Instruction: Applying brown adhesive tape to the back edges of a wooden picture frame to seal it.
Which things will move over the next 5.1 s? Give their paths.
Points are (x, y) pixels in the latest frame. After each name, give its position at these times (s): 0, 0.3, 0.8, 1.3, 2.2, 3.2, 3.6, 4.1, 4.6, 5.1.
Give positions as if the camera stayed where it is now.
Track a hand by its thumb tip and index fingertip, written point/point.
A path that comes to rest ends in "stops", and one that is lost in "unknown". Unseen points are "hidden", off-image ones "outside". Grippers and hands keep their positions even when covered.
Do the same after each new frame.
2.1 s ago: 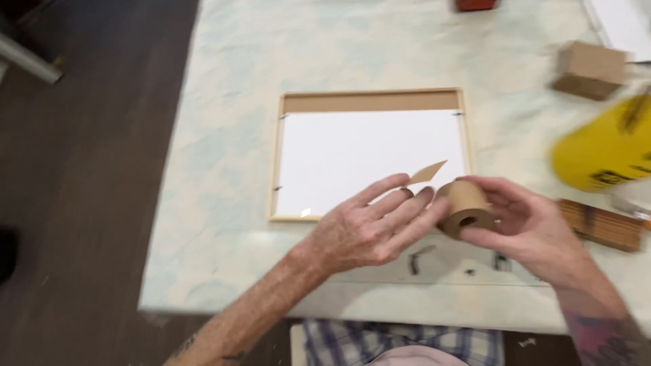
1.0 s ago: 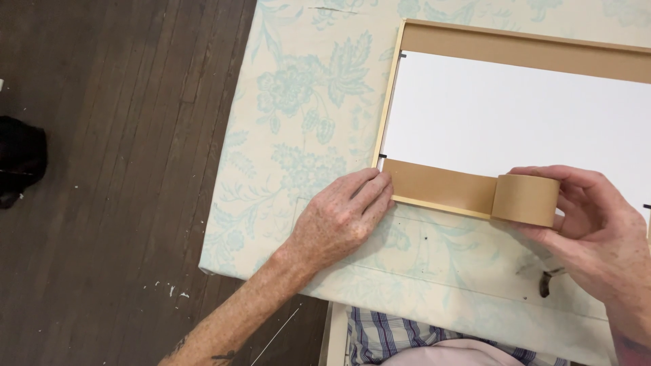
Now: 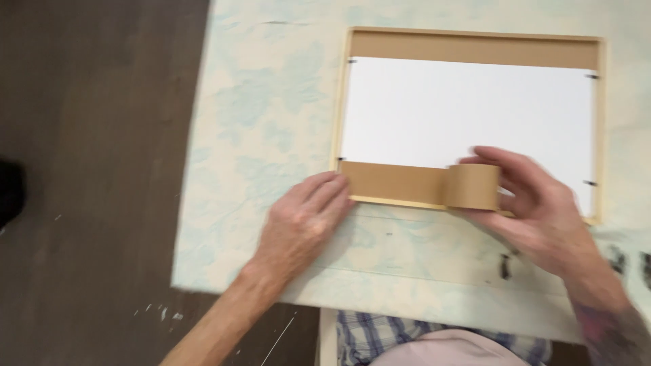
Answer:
roll of brown paper tape: (473, 187) (575, 196) outside outside outside hidden hidden hidden outside outside
strip of brown paper tape: (394, 183) (442, 186) (478, 196) (486, 200) (416, 191) (441, 193) (440, 195) (441, 195) (448, 198) (559, 270)
left hand: (346, 203)/(348, 189) (351, 207)/(352, 189) (362, 204)/(359, 198) (358, 195)/(357, 182) (488, 220)/(491, 208) (504, 221)/(547, 211) (491, 220)/(544, 210) (501, 222)/(545, 211) (560, 210)/(557, 190) outside
right hand: (468, 217)/(475, 160) (578, 234)/(576, 165) outside (616, 240)/(616, 193) (536, 220)/(530, 212) (600, 213)/(596, 199) (596, 201)/(596, 190) (590, 225)/(587, 212) (640, 225)/outside outside

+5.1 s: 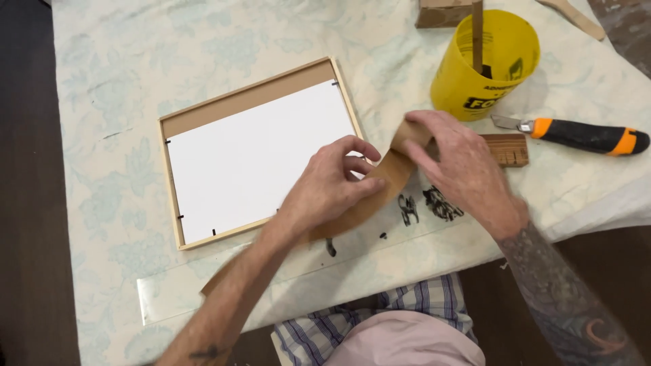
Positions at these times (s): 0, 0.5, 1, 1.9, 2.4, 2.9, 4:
roll of brown paper tape: (412, 136) (407, 150) stops
strip of brown paper tape: (331, 226) (426, 262) (418, 242) (426, 262) (430, 279) (428, 287) (411, 262)
black and orange utility knife: (575, 134) (575, 134) (575, 134) (575, 134) (575, 134) (575, 134) (515, 183)
left hand: (386, 184)/(379, 165) (429, 208)/(423, 181) (417, 129)/(414, 128) (422, 168)/(423, 164) (426, 177)/(428, 175) (427, 198)/(433, 188) (390, 160)/(400, 158)
right hand: (407, 145)/(407, 119) (447, 198)/(429, 174) (423, 129)/(421, 119) (465, 156)/(462, 151) (439, 181)/(442, 172) (456, 188)/(455, 189) (520, 192)/(507, 173)

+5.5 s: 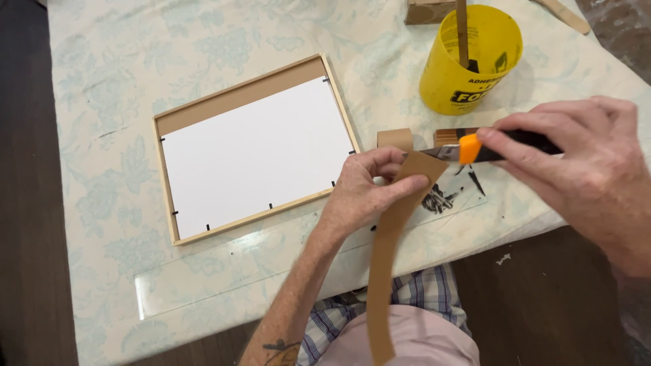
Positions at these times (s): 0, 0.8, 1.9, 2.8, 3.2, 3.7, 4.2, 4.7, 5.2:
roll of brown paper tape: (395, 140) (404, 110) (387, 97) stops
strip of brown paper tape: (384, 254) (399, 187) (307, 248) (263, 240) (263, 240) (263, 240) (263, 240) (305, 256) (272, 252)
black and orange utility knife: (493, 146) (571, 124) stops
black foam brush with wooden handle: (463, 39) (463, 39) (463, 39) (481, 45) (495, 46) (544, 0) (401, 143) (295, 248) (294, 227)
left hand: (423, 185)/(415, 172) (387, 94)/(386, 92) (214, 260)/(199, 239) (490, 102)/(461, 10) (492, 106)/(474, 19) (502, 85)/(456, 2) (288, 212)/(274, 205) (207, 275)/(191, 256) (202, 279)/(190, 266)
right hand: (498, 159)/(488, 129) (436, 142)/(412, 115) (408, 97)/(398, 75) (470, 50)/(480, 48) (497, 45)/(517, 43) (479, 38)/(488, 30) unknown

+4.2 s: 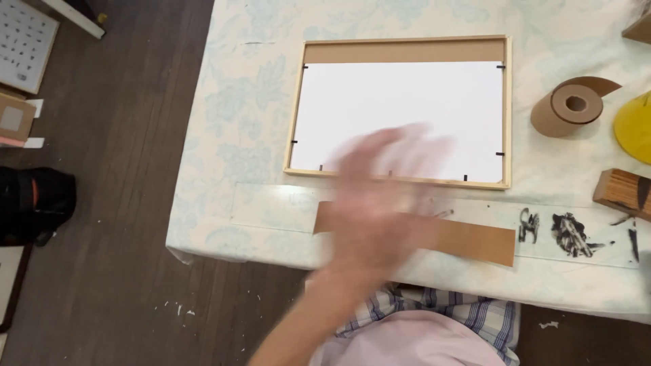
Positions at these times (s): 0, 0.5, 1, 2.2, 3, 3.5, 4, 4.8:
strip of brown paper tape: (442, 236) (405, 236) (369, 218) (407, 218) (410, 218) (405, 220) (406, 219) (372, 219)
black foam brush with wooden handle: (607, 166) (419, 225) (433, 204) (387, 216) (597, 233) (372, 218) (611, 247) (373, 210)
left hand: (446, 189)/(435, 176) (307, 213)/(300, 189) (302, 215)/(292, 198) (322, 212)/(319, 205) (326, 211)/(320, 203) (324, 212)/(314, 201) (323, 212)/(310, 199) (455, 287)/(411, 248)

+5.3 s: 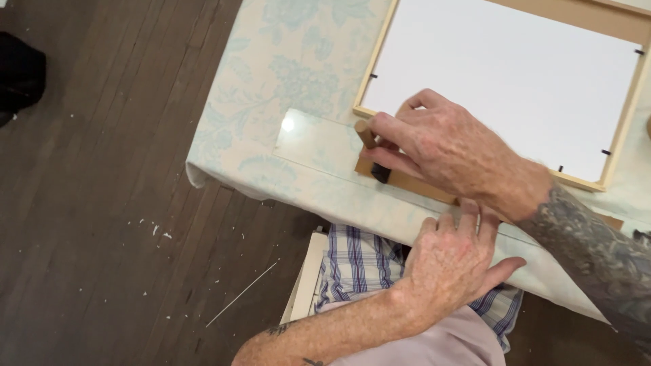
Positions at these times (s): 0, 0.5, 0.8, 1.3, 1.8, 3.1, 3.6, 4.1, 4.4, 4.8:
strip of brown paper tape: (437, 191) (477, 196) (466, 194) (455, 193) (482, 194) (470, 206) (480, 154) (558, 137) (534, 163) (497, 139)
black foam brush with wooden handle: (372, 150) (490, 108) (414, 160) (354, 135) outside hidden hidden hidden outside outside
left hand: (524, 262)/(481, 210) (516, 264)/(474, 206) (520, 267)/(475, 208) (515, 263)/(477, 208) (503, 249)/(481, 213) (412, 234)/(401, 176) (378, 197)/(362, 149) (345, 172)/(365, 128) (357, 131)/(365, 80) (375, 102)/(382, 63)
right hand: (370, 155)/(376, 140) (435, 133)/(436, 124) (414, 166)/(416, 149) (352, 138)/(356, 118) outside (586, 225)/(581, 210) (621, 174)/(647, 150) unknown

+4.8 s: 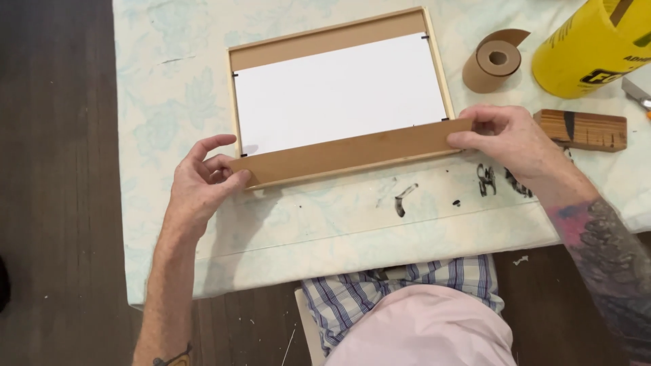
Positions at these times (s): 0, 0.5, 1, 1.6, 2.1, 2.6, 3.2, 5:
left hand: (244, 175)/(237, 143) (253, 175)/(244, 144) (258, 181)/(249, 149) (256, 179)/(255, 148) (259, 179)/(256, 148) (259, 178)/(257, 147) (261, 178)/(259, 146) (260, 185)/(255, 150)
right hand: (447, 139)/(449, 136) (456, 130)/(462, 137) (448, 137)/(459, 140) (446, 139)/(459, 145) (445, 141)/(454, 140) (447, 143)/(455, 137) (461, 145)/(474, 124) unknown

